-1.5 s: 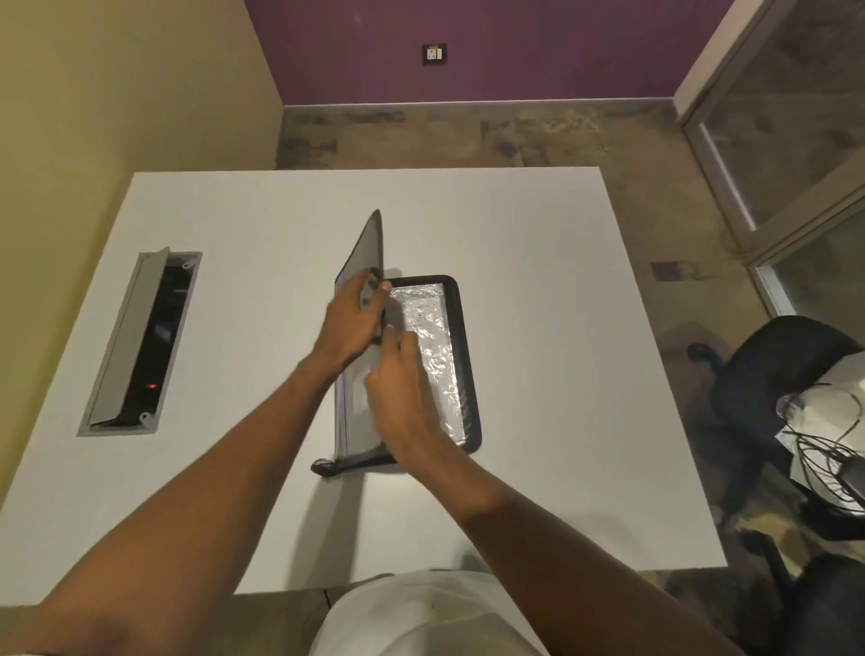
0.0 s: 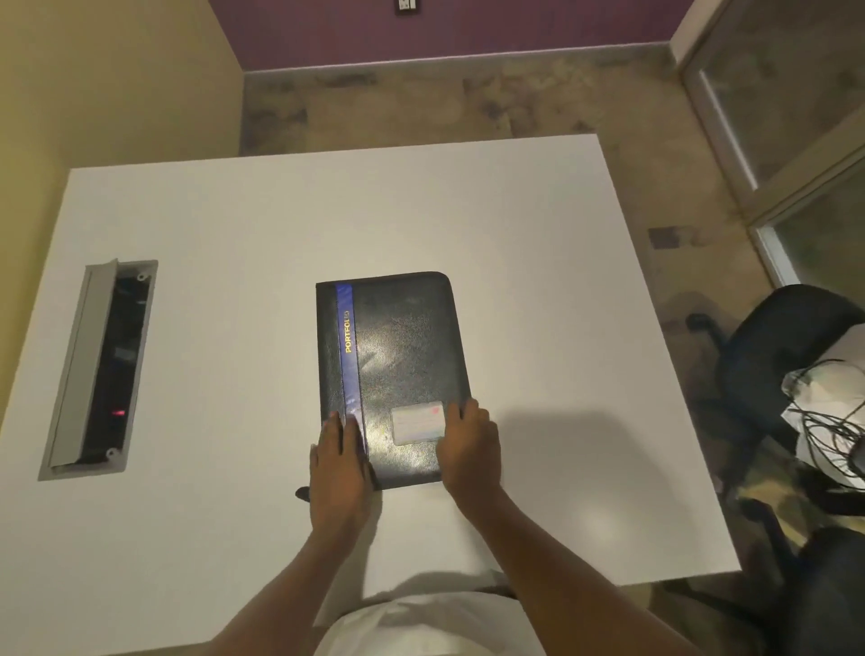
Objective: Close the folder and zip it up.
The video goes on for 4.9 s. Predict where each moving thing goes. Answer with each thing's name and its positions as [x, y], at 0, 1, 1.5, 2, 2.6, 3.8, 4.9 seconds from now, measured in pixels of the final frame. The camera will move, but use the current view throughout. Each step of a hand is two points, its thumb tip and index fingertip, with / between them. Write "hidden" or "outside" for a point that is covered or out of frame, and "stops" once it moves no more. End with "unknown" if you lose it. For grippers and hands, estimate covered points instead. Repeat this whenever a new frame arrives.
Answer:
left hand: [354, 456]/[352, 426] [329, 510]/[333, 526] [330, 516]/[346, 523] [327, 520]/[344, 521] [325, 514]/[328, 520] [424, 482]/[431, 429] [417, 474]/[411, 426]
right hand: [467, 435]/[455, 419] [340, 520]/[338, 512] [345, 516]/[355, 507] [342, 515]/[347, 514] [399, 509]/[390, 520] [476, 483]/[478, 490] [475, 369]/[484, 372]

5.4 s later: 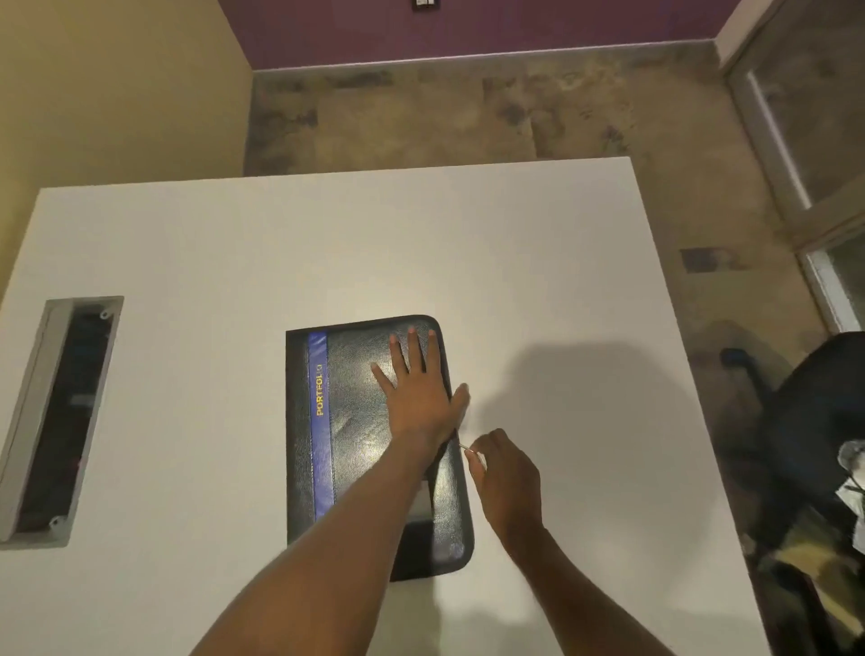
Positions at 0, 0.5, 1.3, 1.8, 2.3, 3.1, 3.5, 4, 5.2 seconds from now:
black portfolio folder with blue stripe: [376, 441] [375, 439] [371, 440] [366, 434] [370, 435] [367, 426] [371, 427] [363, 438] [369, 441]
left hand: [464, 383]/[428, 334] [456, 380]/[425, 327] [449, 388]/[426, 337] [424, 346]/[393, 311] [395, 332]/[375, 317] [306, 355]/[292, 343] [310, 353]/[299, 332] [325, 386]/[299, 342] [321, 466]/[287, 452]
right hand: [472, 447]/[478, 455] [472, 420]/[480, 427] [427, 308]/[428, 310] [414, 304]/[417, 307] [404, 306]/[409, 305] [329, 310]/[334, 308] [308, 304]/[312, 306] [344, 359]/[354, 311] [420, 468]/[456, 445]

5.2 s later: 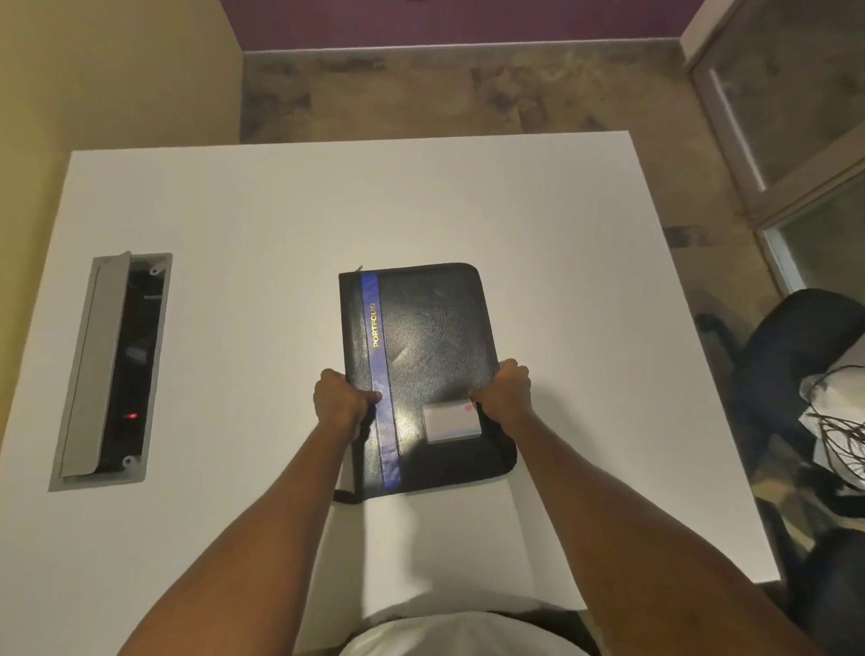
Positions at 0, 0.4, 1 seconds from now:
black portfolio folder with blue stripe: [423, 375] [360, 345] [284, 251]
left hand: [382, 397]/[348, 388] [314, 362]/[280, 354] [243, 272]/[212, 261]
right hand: [471, 394]/[499, 375] [405, 362]/[434, 345] [329, 262]/[359, 247]

